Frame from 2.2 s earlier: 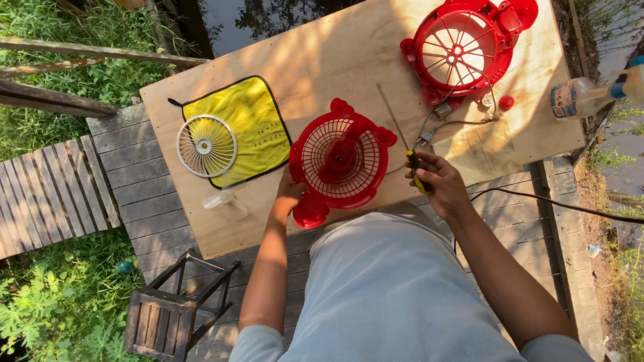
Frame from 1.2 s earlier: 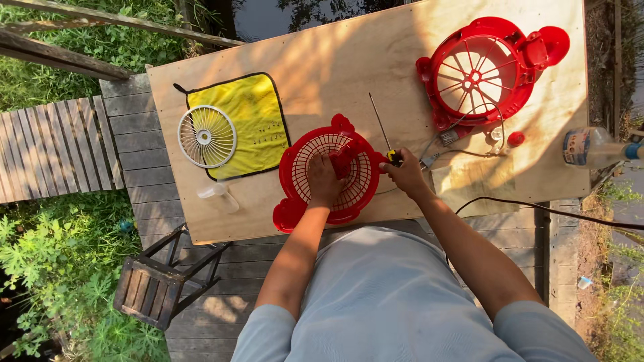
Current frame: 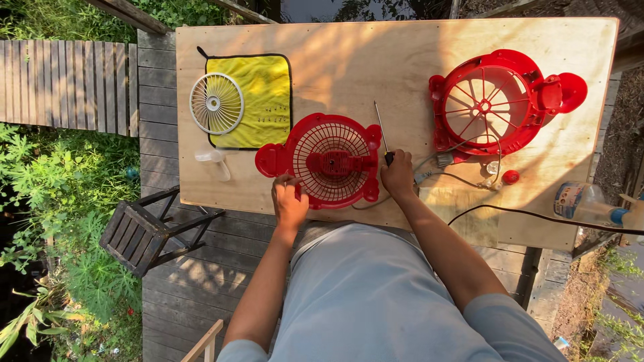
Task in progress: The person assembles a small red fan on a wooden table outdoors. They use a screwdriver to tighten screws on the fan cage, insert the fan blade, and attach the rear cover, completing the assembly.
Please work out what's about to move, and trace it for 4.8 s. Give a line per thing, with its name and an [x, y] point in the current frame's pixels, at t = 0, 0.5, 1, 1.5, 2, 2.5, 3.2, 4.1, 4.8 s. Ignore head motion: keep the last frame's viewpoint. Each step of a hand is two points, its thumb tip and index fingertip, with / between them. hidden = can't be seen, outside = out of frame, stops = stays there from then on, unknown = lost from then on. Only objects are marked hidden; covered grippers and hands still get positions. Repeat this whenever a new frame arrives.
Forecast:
yellow and black screwdriver: [385, 147] [378, 147] [355, 154] stops
translucent three-blade propeller: [215, 160] [215, 160] [215, 160] [219, 159] [218, 168] [287, 165] [320, 195] [329, 159] [327, 163]
left hand: [304, 190]/[300, 179] [266, 196]/[259, 189] [228, 177]/[199, 171] [241, 165]/[223, 167] [223, 173]/[222, 177] [281, 179]/[289, 176] [311, 200]/[324, 193] [291, 188]/[288, 181] [296, 188]/[281, 162]
right hand: [385, 166]/[394, 153] [382, 168]/[396, 154] [385, 147]/[396, 134] [294, 174]/[298, 161] [300, 179]/[301, 168] [314, 180]/[326, 150] [325, 195]/[321, 181] [336, 167]/[338, 147] [330, 171]/[328, 160]

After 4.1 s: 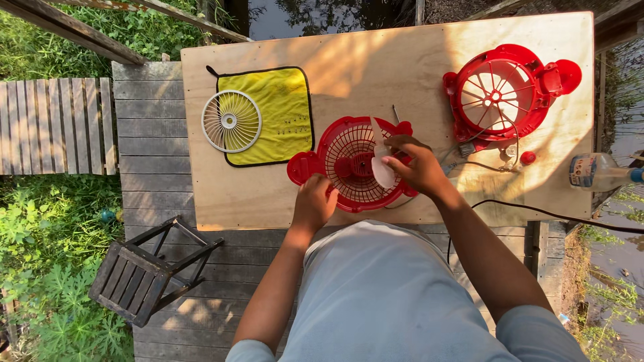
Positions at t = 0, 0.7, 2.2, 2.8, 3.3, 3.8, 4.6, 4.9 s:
translucent three-blade propeller: [381, 156] [363, 164] [359, 167] [362, 172] [365, 169] stops
left hand: [336, 191]/[332, 185] [332, 194]/[314, 170] [342, 192]/[335, 187] [337, 186]/[331, 176] [333, 190]/[327, 176] [318, 174]/[324, 176] [318, 161]/[320, 152] [318, 160]/[320, 152]
right hand: [386, 163]/[384, 145] [364, 173]/[361, 162] [364, 166]/[365, 164] [370, 166]/[371, 161] [396, 178]/[398, 172] [412, 172]/[416, 159] [377, 179]/[381, 171] [400, 166]/[404, 163]

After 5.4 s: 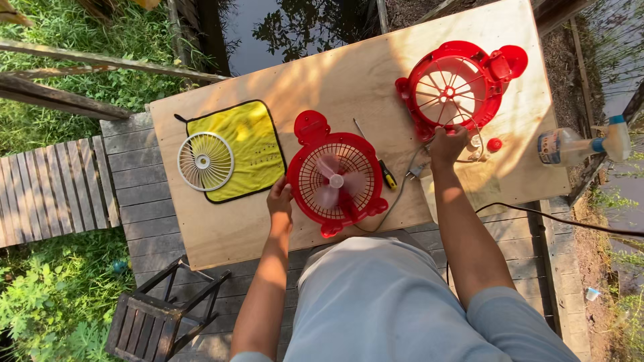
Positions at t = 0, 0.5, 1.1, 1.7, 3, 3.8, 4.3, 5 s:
red Mario fan front cover: [453, 88] [453, 88] [449, 75] [365, 131] [334, 177] stops
left hand: [287, 185]/[287, 177] [278, 215]/[278, 208] [301, 201]/[302, 195] [391, 194]/[363, 159] [310, 204]/[296, 194] [307, 201]/[300, 196] [310, 202]/[303, 197] [315, 206]/[306, 202]
right hand: [443, 126]/[455, 125] [482, 91]/[497, 94] [491, 84]/[495, 77] [368, 166]/[374, 120] [366, 164]/[372, 142] [365, 163]/[373, 146] [363, 156]/[371, 139] [361, 159]/[367, 142]

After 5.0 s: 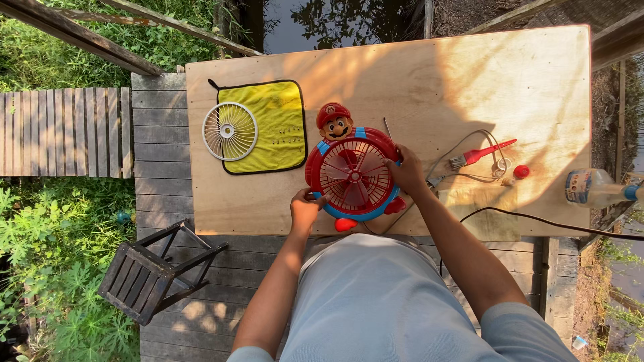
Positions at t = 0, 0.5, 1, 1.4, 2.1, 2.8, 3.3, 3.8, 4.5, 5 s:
red fan rear cage with motor: [353, 177] [351, 178] [360, 160] [338, 172] [336, 171] [289, 181] [313, 164] [342, 166] [349, 168] [355, 166]
yellow and black screwdriver: [388, 131] [388, 131] [388, 131] [388, 131] [388, 131] [346, 148] [387, 150] [451, 157] stops
translucent three-blade propeller: [354, 175] [348, 173] [361, 163] hidden hidden hidden hidden hidden hidden hidden
red Mario fan front cover: [355, 174] [352, 172] [361, 156] [355, 149] [340, 157] [294, 166] [317, 155] [341, 162] [348, 167] [354, 165]
left hand: [328, 196]/[320, 190] [326, 192]/[321, 188] [330, 179]/[330, 183] [293, 176]/[307, 177] [294, 179]/[305, 173] [259, 193]/[269, 177] [264, 170]/[280, 163] [298, 159]/[306, 162] [313, 169]/[314, 170] [306, 163]/[303, 165]
right hand: [385, 160]/[394, 145] [349, 194]/[353, 172] [352, 200]/[350, 195] [373, 190]/[369, 175] [378, 168]/[370, 168] [336, 185]/[327, 171] [374, 179]/[374, 175] [422, 177]/[425, 176] [369, 173]/[388, 152] [371, 174]/[381, 153]

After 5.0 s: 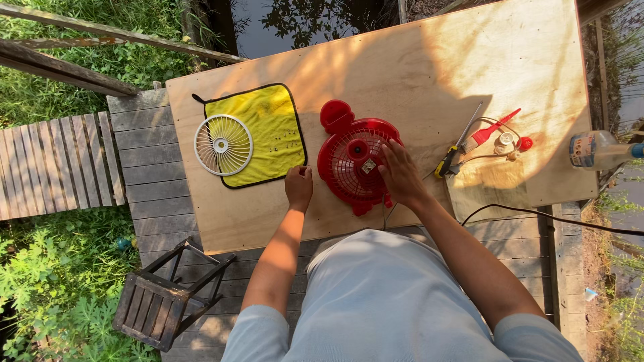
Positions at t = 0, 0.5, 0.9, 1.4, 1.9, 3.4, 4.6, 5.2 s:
yellow and black screwdriver: [460, 141] [460, 141] [460, 141] [461, 135] [456, 136] [422, 140] [457, 166] [516, 158]
left hand: [309, 167]/[305, 169] [290, 157]/[291, 159] [290, 155]/[290, 155] [297, 188]/[294, 186] [308, 177]/[307, 176] [338, 196]/[339, 196] [389, 162]/[390, 157] [413, 160]/[411, 165]
right hand: [380, 167]/[386, 144] [437, 167]/[441, 157] [456, 166]/[467, 159] [431, 158]/[448, 145] [432, 158]/[442, 141] [409, 154]/[410, 145] [451, 188]/[454, 174] [492, 177]/[496, 167]

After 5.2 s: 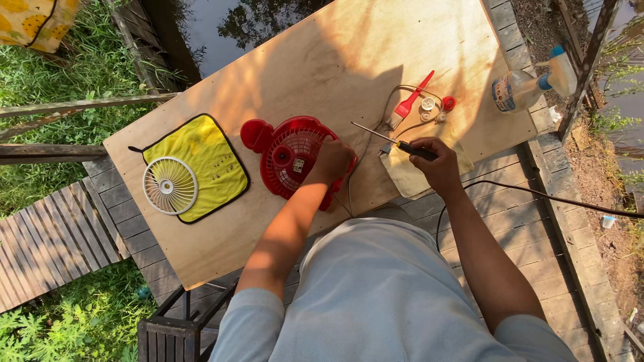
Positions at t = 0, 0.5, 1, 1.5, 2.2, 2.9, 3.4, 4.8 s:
yellow and black screwdriver: [395, 142] [414, 134] [408, 134] [380, 157] [335, 156] [338, 166] [340, 161] [349, 158]
left hand: [346, 155]/[346, 160] [347, 156]/[346, 159] [349, 156]/[348, 159] [318, 191]/[293, 158] [311, 202]/[287, 162] [306, 203]/[291, 166] [305, 203]/[290, 165] [312, 195]/[290, 158]
right hand: [412, 157]/[414, 146] [432, 147]/[435, 137] [428, 143]/[432, 131] [386, 161]/[389, 150] [332, 176]/[331, 167] [336, 184]/[334, 173] [335, 177]/[333, 163] [341, 172]/[341, 164]

